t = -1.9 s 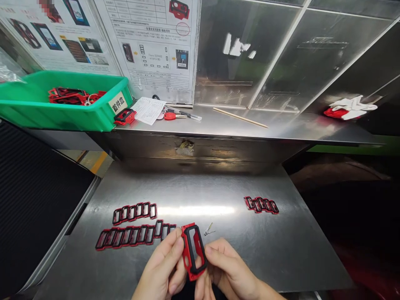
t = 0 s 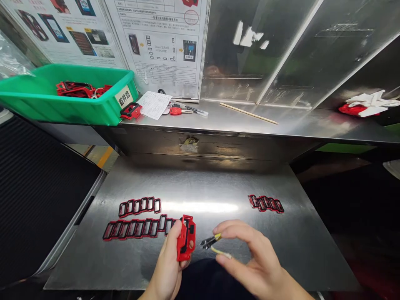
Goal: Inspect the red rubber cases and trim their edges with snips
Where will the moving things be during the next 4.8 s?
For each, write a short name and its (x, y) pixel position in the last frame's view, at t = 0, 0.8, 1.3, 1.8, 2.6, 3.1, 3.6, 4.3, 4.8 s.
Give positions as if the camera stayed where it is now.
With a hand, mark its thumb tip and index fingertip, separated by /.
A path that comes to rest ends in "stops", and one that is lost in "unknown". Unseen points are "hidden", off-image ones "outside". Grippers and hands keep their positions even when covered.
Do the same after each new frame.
red and black rubber case: (186, 238) (193, 240) (193, 238) (192, 242) (188, 240) (183, 238) (192, 245) (193, 253) (194, 251)
small yellow-handled snips: (212, 243) (197, 263) (197, 247) (215, 225) (213, 217) stops
left hand: (181, 220)/(187, 243) (189, 224)/(196, 229) (188, 221)/(194, 235) (185, 223)/(196, 239) (182, 225)/(190, 234) (176, 219)/(178, 237) (184, 227)/(188, 236) (186, 229)/(194, 242) (196, 230)/(196, 270)
right hand: (220, 254)/(219, 237) (203, 266)/(191, 265) (201, 253)/(200, 260) (210, 222)/(214, 220) (210, 276)/(212, 286) (207, 279)/(202, 279) (200, 242)/(206, 209) (211, 223)/(200, 209) (209, 225)/(196, 218)

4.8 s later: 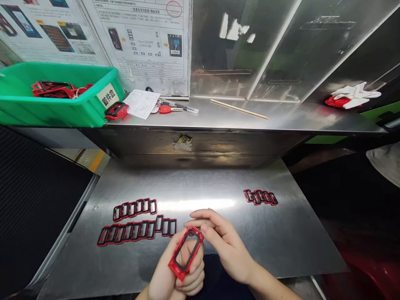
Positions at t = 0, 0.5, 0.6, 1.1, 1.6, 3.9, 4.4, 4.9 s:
red and black rubber case: (186, 253) (187, 254) (188, 257) (190, 218) (160, 202) (161, 205) stops
red and black rubber case: (248, 196) (248, 196) (248, 196) (248, 196) (250, 194) (194, 264) (195, 267) (196, 270)
left hand: (189, 230)/(190, 271) (190, 231)/(191, 274) (191, 231)/(192, 275) (184, 205)/(191, 228) (166, 201)/(159, 207) (171, 247)/(188, 251) unknown
right hand: (201, 224)/(189, 219) (197, 227)/(190, 223) (200, 231)/(191, 224) (206, 215)/(203, 201) (243, 199)/(244, 199) unknown

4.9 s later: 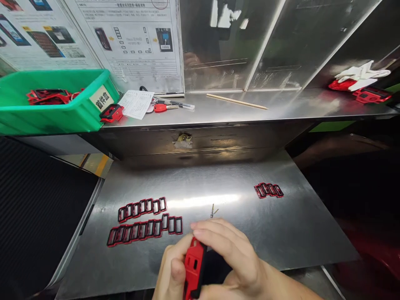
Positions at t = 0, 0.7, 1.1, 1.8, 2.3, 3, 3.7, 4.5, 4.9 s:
red and black rubber case: (195, 268) (197, 279) (194, 276) (189, 272) (195, 252) (195, 265) (187, 257) (193, 235) (177, 239)
left hand: (172, 270)/(200, 270) (188, 264)/(195, 266) unknown
right hand: outside/(196, 234) outside/(190, 285) outside/(202, 298) (198, 295)/(194, 250) (196, 276)/(196, 245) (203, 249)/(199, 268) (201, 251)/(208, 278) (197, 247)/(194, 254) (217, 216)/(210, 208)

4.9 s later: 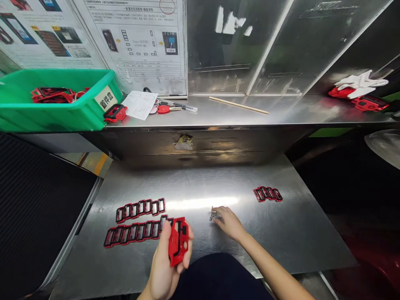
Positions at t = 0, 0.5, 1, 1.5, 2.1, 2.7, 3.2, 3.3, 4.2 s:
red and black rubber case: (179, 241) (181, 242) (182, 241) (186, 241) (185, 240) (186, 241) (184, 249) (184, 250) (189, 247)
small yellow-handled snips: (214, 215) (213, 209) (195, 246) (197, 256) (194, 257) (200, 239) (215, 221) (212, 223) (212, 223)
left hand: (169, 220)/(191, 240) (174, 218)/(195, 244) (177, 220)/(187, 251) (184, 223)/(185, 253) (180, 223)/(182, 251) (182, 220)/(192, 250) (183, 224)/(196, 259) (185, 225)/(194, 263) (192, 225)/(200, 259)
right hand: (217, 219)/(210, 210) (215, 211)/(210, 208) (207, 254)/(190, 243) (202, 261)/(188, 255) (191, 263)/(182, 258) (208, 239)/(211, 239) (209, 221)/(211, 217) (208, 218)/(207, 212) (200, 230)/(197, 244)

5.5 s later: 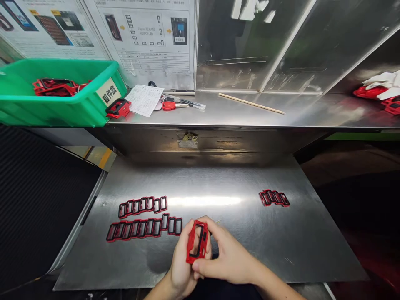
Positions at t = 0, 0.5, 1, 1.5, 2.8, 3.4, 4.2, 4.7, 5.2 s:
red and black rubber case: (198, 242) (177, 200) (167, 200) (170, 198) (174, 205) stops
red and black rubber case: (265, 198) (265, 198) (265, 198) (265, 198) (209, 224) (212, 216) (213, 224) (211, 228) (210, 229)
left hand: (197, 220)/(204, 253) (181, 198)/(177, 198) (173, 202)/(167, 200) (174, 200)/(167, 202) (212, 224)/(203, 235) (211, 227)/(208, 236) (223, 230)/(207, 244) (221, 245)/(220, 252) (218, 236)/(215, 250)
right hand: (195, 270)/(190, 237) (216, 224)/(216, 206) (221, 223)/(218, 211) (243, 202)/(243, 199) (216, 246)/(221, 252) (218, 234)/(219, 242) (220, 251)/(230, 260) (220, 256)/(231, 261) (215, 258)/(231, 265)

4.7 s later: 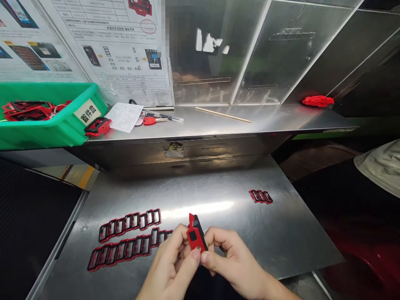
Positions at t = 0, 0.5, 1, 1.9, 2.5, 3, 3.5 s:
left hand: (199, 247)/(201, 255) (197, 239)/(197, 254) (183, 232)/(184, 261) (201, 240)/(194, 251) (199, 239)/(195, 252) (193, 239)/(192, 252) (175, 228)/(177, 234)
right hand: (198, 257)/(211, 262) (195, 261)/(211, 265) (202, 249)/(210, 258) (195, 257)/(205, 265) (195, 255)/(205, 265) (196, 255)/(205, 263) (199, 260)/(206, 264)

